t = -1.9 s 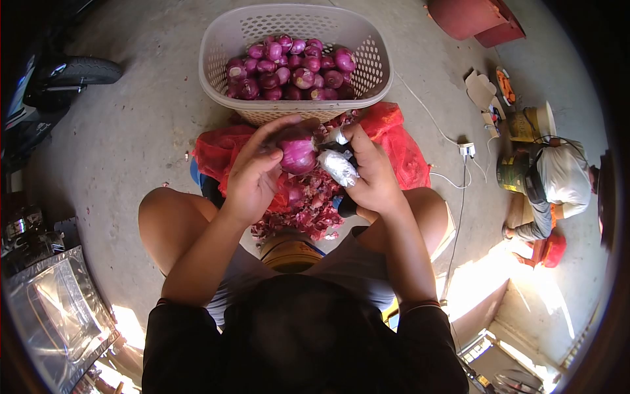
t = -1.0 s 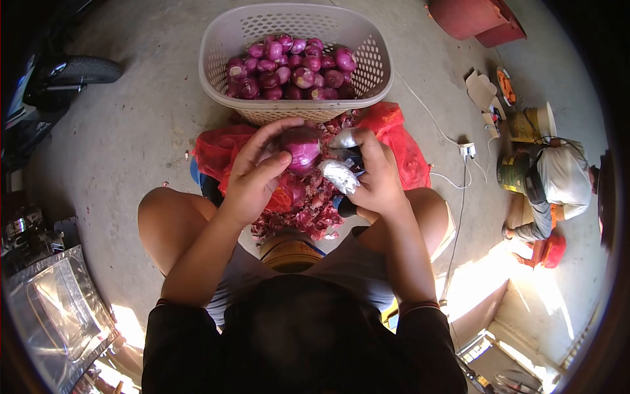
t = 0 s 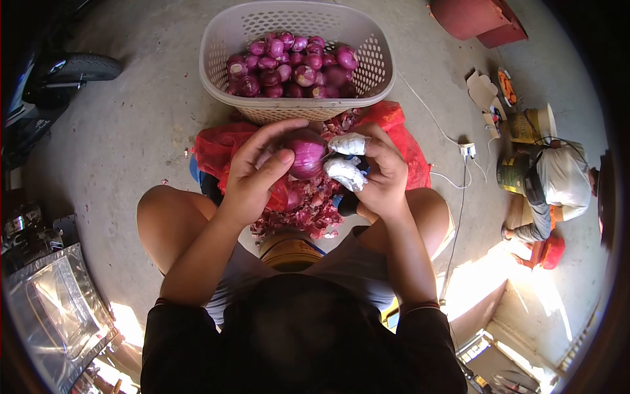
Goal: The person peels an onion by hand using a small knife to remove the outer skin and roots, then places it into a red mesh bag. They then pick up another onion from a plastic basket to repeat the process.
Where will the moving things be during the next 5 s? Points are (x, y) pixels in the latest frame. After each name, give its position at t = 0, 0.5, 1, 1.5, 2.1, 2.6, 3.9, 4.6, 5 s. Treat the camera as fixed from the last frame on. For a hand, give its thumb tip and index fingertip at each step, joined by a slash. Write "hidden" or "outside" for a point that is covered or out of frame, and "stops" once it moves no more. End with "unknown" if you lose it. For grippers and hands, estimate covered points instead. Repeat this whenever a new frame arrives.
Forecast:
small blue-handled knife: (352, 161) (352, 159) (364, 173) (364, 172) (364, 172) (364, 173) (377, 170) (363, 178) (361, 175)
left hand: (291, 152)/(302, 121) (294, 153)/(302, 121) (294, 152)/(307, 123) (282, 145)/(296, 118) (294, 159)/(301, 122) (293, 162)/(301, 123) (290, 167)/(297, 124) (293, 168)/(299, 125) (288, 167)/(293, 122)
right hand: (327, 172)/(336, 142) (329, 170)/(337, 140) (328, 178)/(340, 153) (326, 181)/(340, 162) (328, 178)/(344, 152) (328, 181)/(344, 154) (325, 191)/(350, 176) (323, 183)/(355, 157) (320, 183)/(348, 148)

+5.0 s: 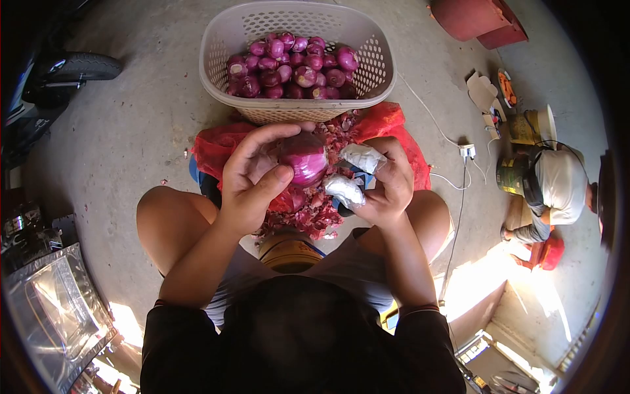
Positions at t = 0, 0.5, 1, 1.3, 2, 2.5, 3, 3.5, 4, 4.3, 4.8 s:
red onion: (303, 160) (303, 159) (304, 158) (302, 155) (288, 141) (283, 143) (292, 147) (287, 149) (283, 148) (285, 154) (321, 202)
small blue-handled knife: (362, 178) (364, 182) (380, 175) (388, 171) (392, 175) hidden hidden hidden hidden hidden (357, 196)
left hand: (289, 170)/(294, 125) (291, 171)/(297, 126) (292, 167)/(298, 126) (290, 160)/(294, 123) (263, 142)/(269, 113) (278, 159)/(258, 125) (298, 165)/(267, 134) (288, 164)/(265, 134) (275, 158)/(270, 125) (267, 150)/(286, 123) (342, 216)/(337, 191)
right hand: (321, 186)/(349, 151) (322, 186)/(350, 158) (322, 193)/(340, 174) (320, 207)/(334, 196) (325, 207)/(335, 194) (325, 183)/(344, 134) (317, 170)/(338, 143) (321, 174)/(346, 146) (325, 177)/(346, 142) (335, 179)/(347, 146) (434, 149)/(390, 130)

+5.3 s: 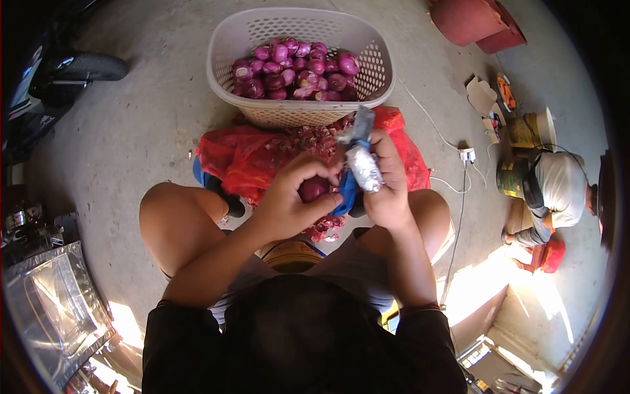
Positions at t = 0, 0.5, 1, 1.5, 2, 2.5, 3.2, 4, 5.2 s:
red onion: (314, 190) (297, 157) (303, 158) (307, 162) (302, 154) (297, 151) (307, 162) (301, 156) (281, 137)
small blue-handled knife: (354, 163) (348, 173) (345, 169) (346, 171) (339, 184) (348, 194) (347, 169) (347, 163) (343, 195)
left hand: (335, 193)/(331, 175) (280, 141)/(302, 123) (281, 141)/(307, 127) (295, 153)/(312, 128) (283, 143)/(300, 124) (264, 131)/(296, 123) (288, 147)/(312, 129) (274, 139)/(300, 125) (263, 133)/(276, 114)
right hand: (349, 159)/(348, 135) (321, 191)/(337, 167) (321, 184)/(337, 160) (330, 186)/(330, 160) (325, 192)/(337, 177) (336, 205)/(348, 185) (331, 184)/(342, 164) (323, 182)/(339, 155) (336, 211)/(339, 192)

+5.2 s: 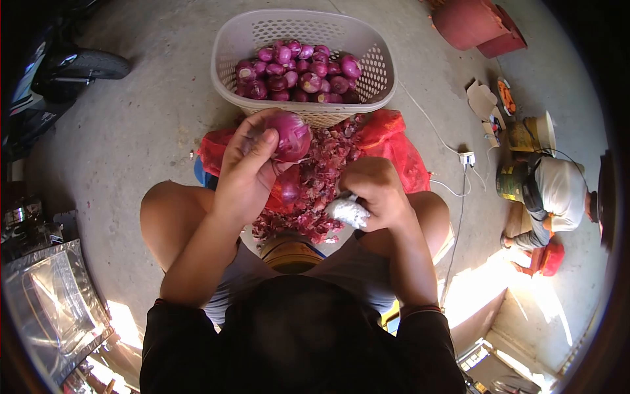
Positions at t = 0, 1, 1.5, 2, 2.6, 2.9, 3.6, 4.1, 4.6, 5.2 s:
red onion: (286, 137) (312, 158) (311, 155) (310, 155) (308, 151) (309, 154) (302, 152) (310, 156) stops
small blue-handled knife: (346, 195) (352, 169) (342, 178) (348, 166) (345, 169) (344, 178) (351, 169) (355, 162) (354, 166) (342, 181)
left hand: (269, 132)/(281, 114) (305, 175)/(309, 129) (294, 157)/(303, 127) (293, 163)/(303, 125) (301, 166)/(302, 124) (296, 161)/(298, 125) (290, 153)/(303, 122) (310, 177)/(310, 123) (312, 183)/(312, 124) (310, 176)/(306, 119)
right hand: (339, 211)/(343, 192) (336, 184)/(341, 165) (324, 190)/(339, 173) (326, 183)/(339, 158) (326, 183)/(332, 158) (327, 182)/(349, 171) (324, 201)/(338, 188) (336, 176)/(342, 153) (334, 178)/(341, 156) (331, 190)/(340, 177)

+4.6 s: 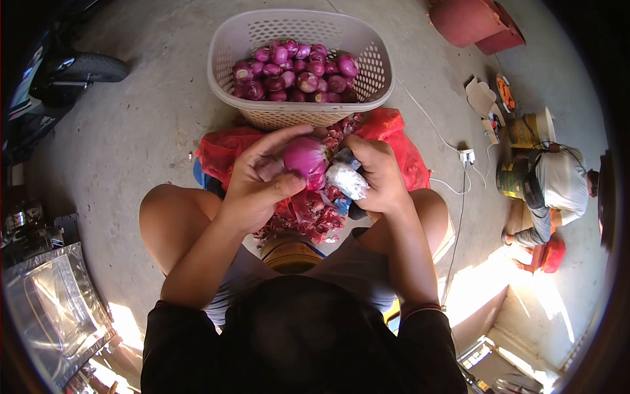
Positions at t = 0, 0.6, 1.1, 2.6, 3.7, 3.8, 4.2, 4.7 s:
red onion: (305, 160) (306, 156) (295, 150) (279, 140) (290, 144) (290, 145) (290, 143) (298, 152)
small blue-handled knife: (350, 165) (339, 182) (338, 195) (346, 160) (344, 159) (344, 162) (350, 158) (340, 155)
left hand: (307, 184)/(307, 124) (305, 177)/(301, 120) (291, 165)/(284, 115) (263, 136)/(274, 115) (277, 138)/(292, 117) (277, 138)/(292, 116) (283, 143)/(285, 115) (310, 169)/(300, 123)
right hand: (331, 178)/(338, 156) (327, 191)/(337, 177) (335, 212)/(328, 189) (324, 176)/(336, 145) (348, 178)/(341, 140) (347, 177)/(338, 143) (346, 174)/(344, 142) (346, 181)/(339, 143)

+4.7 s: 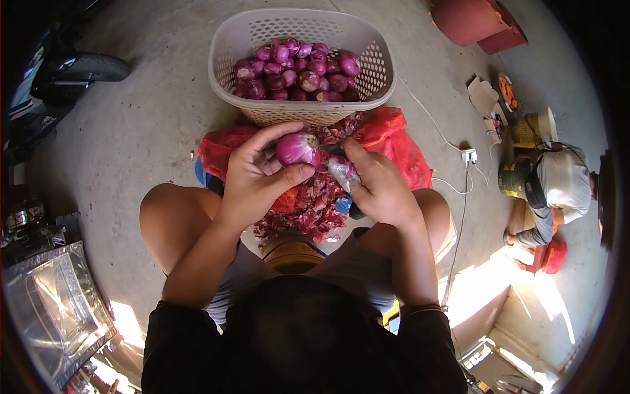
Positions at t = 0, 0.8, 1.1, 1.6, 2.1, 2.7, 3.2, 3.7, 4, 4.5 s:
red onion: (297, 152) (294, 153) (294, 144) (289, 133) (289, 143) (303, 164) (301, 167) (305, 175) (309, 177) (296, 164)
small blue-handled knife: (341, 155) (334, 155) (335, 155) (326, 155) (350, 160) (349, 172) (347, 174) stops
left hand: (310, 169)/(299, 123) (306, 174)/(302, 119) (301, 163)/(297, 114) (271, 141)/(289, 107) (295, 160)/(284, 106) (288, 157)/(318, 135) (287, 156)/(317, 137) (292, 166)/(316, 145) (297, 173)/(318, 149) (276, 153)/(310, 137)
right hand: (347, 180)/(339, 143) (335, 184)/(332, 148) (334, 187)/(332, 148) (322, 189)/(323, 146) (342, 183)/(341, 154) (328, 186)/(334, 155) (327, 184)/(328, 152) (333, 188)/(321, 168) (333, 195)/(325, 177) (322, 195)/(329, 159)

